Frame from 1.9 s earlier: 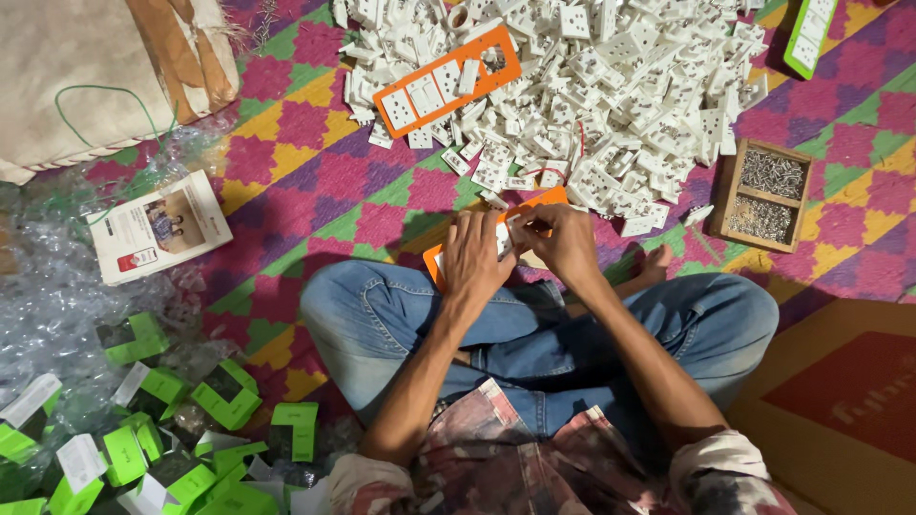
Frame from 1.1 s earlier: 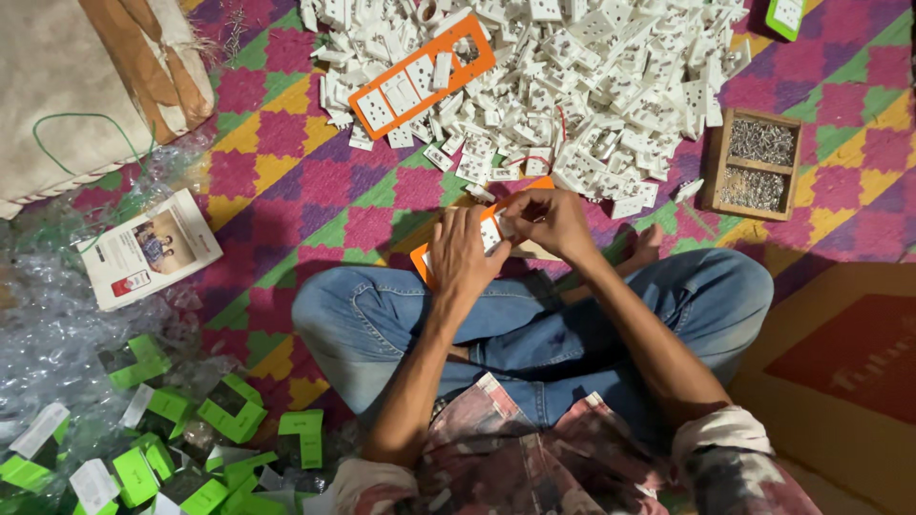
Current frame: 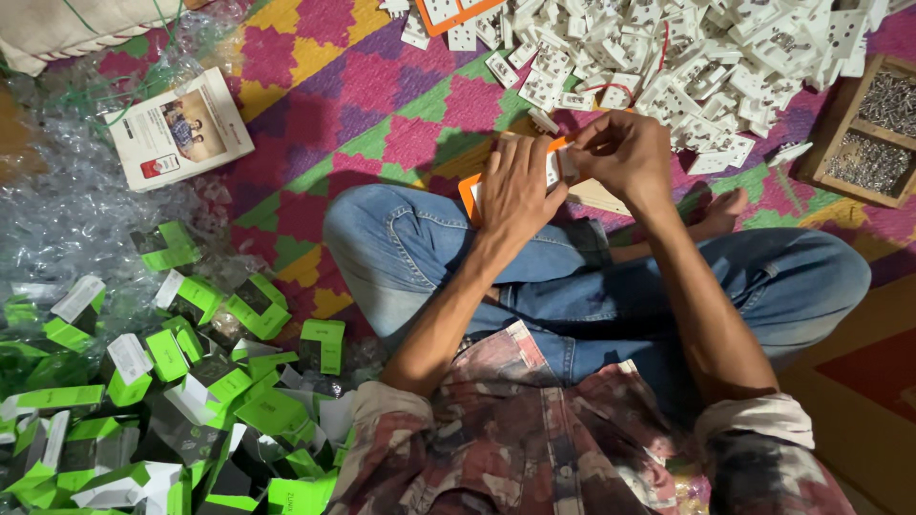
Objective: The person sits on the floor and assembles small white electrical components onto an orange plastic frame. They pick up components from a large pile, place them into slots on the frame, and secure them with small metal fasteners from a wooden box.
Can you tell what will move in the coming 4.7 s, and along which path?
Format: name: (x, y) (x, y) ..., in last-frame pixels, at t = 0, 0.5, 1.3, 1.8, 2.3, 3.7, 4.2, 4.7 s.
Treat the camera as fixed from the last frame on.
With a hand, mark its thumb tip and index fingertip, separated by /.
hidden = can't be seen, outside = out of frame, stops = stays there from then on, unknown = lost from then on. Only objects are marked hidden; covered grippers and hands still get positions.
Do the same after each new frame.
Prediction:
orange plastic switchboard frame: (547, 163) (546, 164) (549, 165) (559, 166) (575, 163) (565, 139) stops
small white switch module: (567, 162) (566, 161) (571, 164) (580, 163) (600, 162) (565, 130) stops
left hand: (564, 184)/(545, 135) (565, 182)/(546, 136) (570, 189)/(548, 142) (558, 196)/(556, 129) (570, 201)/(588, 146) (529, 155)/(575, 151) (529, 159)/(571, 153) (521, 156)/(568, 154)
right hand: (571, 150)/(579, 142) (568, 155)/(579, 146) (577, 152)/(593, 139) (590, 157)/(616, 134) (607, 144)/(635, 115) (591, 136)/(600, 120) (590, 140)/(599, 130) (588, 142)/(601, 136)

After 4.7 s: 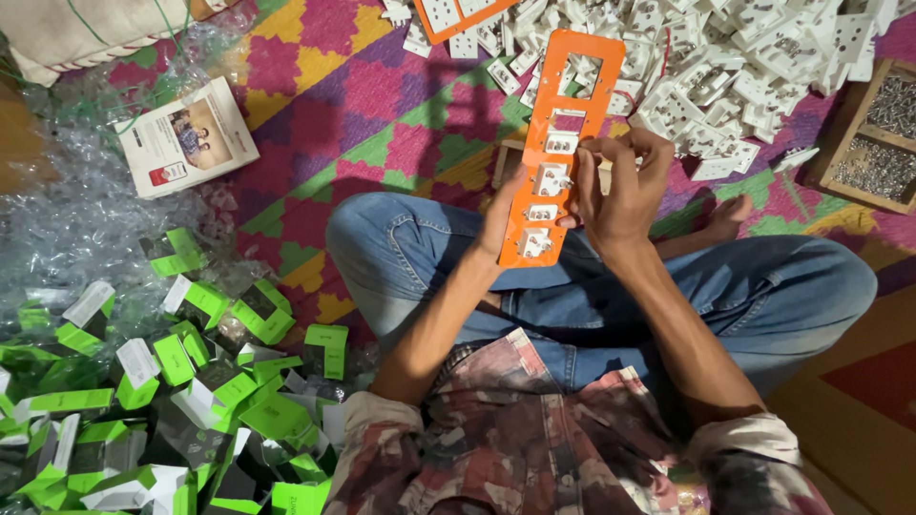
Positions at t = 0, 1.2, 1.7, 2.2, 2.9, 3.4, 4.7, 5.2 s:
orange plastic switchboard frame: (560, 149) (558, 145) (557, 147) (557, 147) (558, 148) (595, 151) (597, 160) (602, 159)
small white switch module: (561, 142) (555, 138) (555, 139) (554, 141) (556, 140) (586, 156) (614, 160) (619, 158)
left hand: (517, 163)/(565, 160) (509, 157)/(569, 154) (507, 160)/(571, 155) (507, 158)/(570, 155) (508, 162)/(570, 159) (575, 202)/(571, 139) (524, 183)/(486, 91) (489, 166)/(472, 87)
right hand: (583, 149)/(596, 143) (581, 144)/(609, 132) (581, 146)/(614, 130) (581, 147)/(617, 126) (582, 151)/(618, 130) (632, 160)/(576, 138) (641, 143)/(611, 140) (647, 144)/(613, 139)

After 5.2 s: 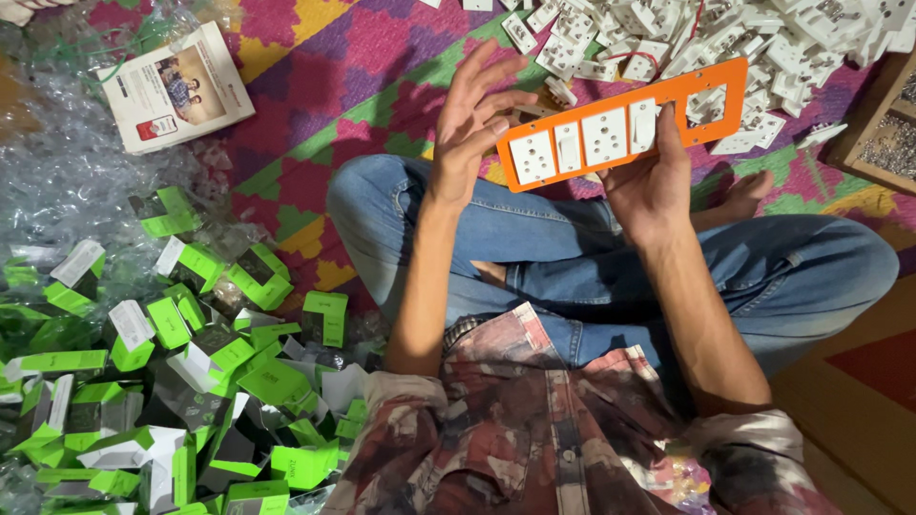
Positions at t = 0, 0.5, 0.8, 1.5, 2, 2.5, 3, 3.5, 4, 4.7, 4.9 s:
orange plastic switchboard frame: (624, 126) (616, 125) (609, 119) (617, 117) (623, 110) (560, 93) (551, 82) (546, 96) (551, 100) (555, 98) (556, 91)
small white switch module: (643, 124) (631, 125) (621, 120) (620, 113) (623, 110) (572, 69) (558, 66) (555, 71) (563, 60) (568, 60) (570, 49)
left hand: (504, 130)/(489, 40) (575, 185)/(593, 108) (578, 176)/(614, 108) (582, 170)/(606, 92) (600, 169)/(609, 87) (563, 126)/(572, 85) (531, 107)/(570, 75) (529, 109)/(564, 88) (539, 110)/(565, 93) (545, 105)/(567, 92) (546, 102)/(563, 90)
right hand: (675, 110)/(638, 103) (665, 112)/(625, 100) (648, 108)/(624, 92) (645, 101)/(631, 88) (656, 91)/(630, 86) (785, 76)/(789, 48) outside (890, 112)/outside (870, 136)/(913, 115) (873, 129)/(908, 102) (899, 109)/(915, 119)

